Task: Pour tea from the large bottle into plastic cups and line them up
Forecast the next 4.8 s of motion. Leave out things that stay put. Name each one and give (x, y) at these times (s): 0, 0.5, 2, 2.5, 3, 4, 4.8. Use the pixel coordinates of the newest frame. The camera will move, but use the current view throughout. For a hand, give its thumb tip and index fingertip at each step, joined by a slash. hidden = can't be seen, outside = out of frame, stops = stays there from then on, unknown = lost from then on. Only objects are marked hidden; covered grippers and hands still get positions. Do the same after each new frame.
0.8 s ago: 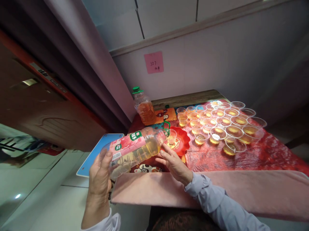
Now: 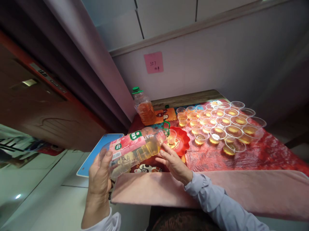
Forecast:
left hand: (113, 149)/(110, 148) (112, 149)/(109, 148) (112, 149)/(108, 148) (113, 149)/(108, 147) (111, 149)/(108, 148) (112, 150)/(111, 148) (119, 159)/(130, 151)

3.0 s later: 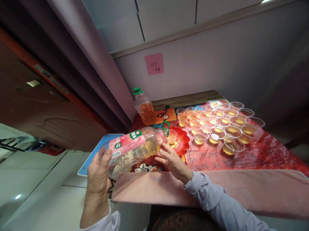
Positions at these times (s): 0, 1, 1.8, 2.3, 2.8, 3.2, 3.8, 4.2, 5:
large clear bottle with pink label and green handle: (135, 149) (136, 150) (138, 145) (130, 147) (131, 147) (130, 146) (130, 146) (128, 147) (129, 149)
clear plastic cup: (171, 137) (171, 137) (171, 137) (170, 138) (202, 135) (266, 145) (255, 146) stops
left hand: (112, 148)/(109, 147) (114, 149)/(112, 147) (120, 158)/(130, 151) (118, 160)/(130, 150) (117, 161)/(131, 148) (118, 159)/(130, 148) (117, 159)/(130, 149) (117, 162)/(130, 152) (119, 163)/(130, 153)
right hand: (158, 149)/(156, 142) (159, 149)/(157, 141) (169, 136)/(171, 127) (166, 139)/(170, 129) (193, 137)/(201, 121) (257, 139)/(281, 130) (245, 142)/(258, 137) (194, 135)/(194, 129) (168, 134)/(171, 133)

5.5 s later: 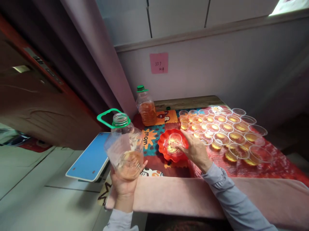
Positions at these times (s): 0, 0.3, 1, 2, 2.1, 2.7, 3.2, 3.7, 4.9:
large clear bottle with pink label and green handle: (125, 150) (138, 149) (138, 153) (137, 151) (137, 151) (138, 148) stops
left hand: (111, 164)/(124, 153) (106, 162)/(116, 155) (110, 154)/(112, 151) (114, 149)/(109, 148) (114, 149)/(109, 148) (115, 147)/(109, 146) (116, 146)/(109, 145) (116, 143)/(109, 143) (114, 141)/(108, 140)
right hand: (176, 143)/(180, 131) (181, 147)/(179, 143) (168, 168)/(165, 146) (172, 165)/(162, 148) stops

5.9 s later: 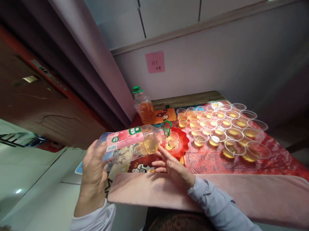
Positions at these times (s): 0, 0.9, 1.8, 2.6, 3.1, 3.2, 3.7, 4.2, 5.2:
large clear bottle with pink label and green handle: (132, 145) (132, 145) (131, 145) (131, 145) (131, 144) (132, 145) (132, 145) (132, 145) (144, 141)
left hand: (109, 142)/(103, 141) (109, 142)/(101, 140) (108, 141)/(100, 139) (106, 140)/(99, 137) (107, 140)/(100, 137) (106, 140)/(100, 137) (106, 140)/(101, 137) (107, 140)/(101, 138) (126, 154)/(139, 147)
right hand: (166, 161)/(157, 146) (166, 161)/(157, 147) (167, 161)/(157, 147) (167, 162)/(157, 147) (167, 161)/(157, 147) (167, 161)/(157, 147) (167, 162)/(157, 147) (167, 162)/(157, 147) (137, 169)/(150, 134)

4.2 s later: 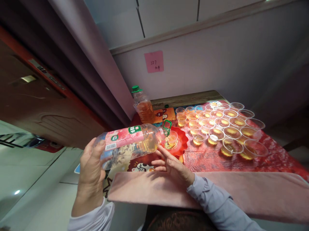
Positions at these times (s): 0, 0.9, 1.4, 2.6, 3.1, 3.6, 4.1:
large clear bottle with pink label and green handle: (131, 144) (143, 140) (123, 149) hidden (127, 123) stops
left hand: (106, 140)/(100, 138) (125, 153)/(138, 146) unknown
right hand: (166, 160)/(157, 147) (137, 168)/(149, 133) (129, 175)/(135, 144) (185, 160)/(185, 166) (175, 154)/(179, 161) (176, 119)/(183, 86) (185, 113)/(184, 87)

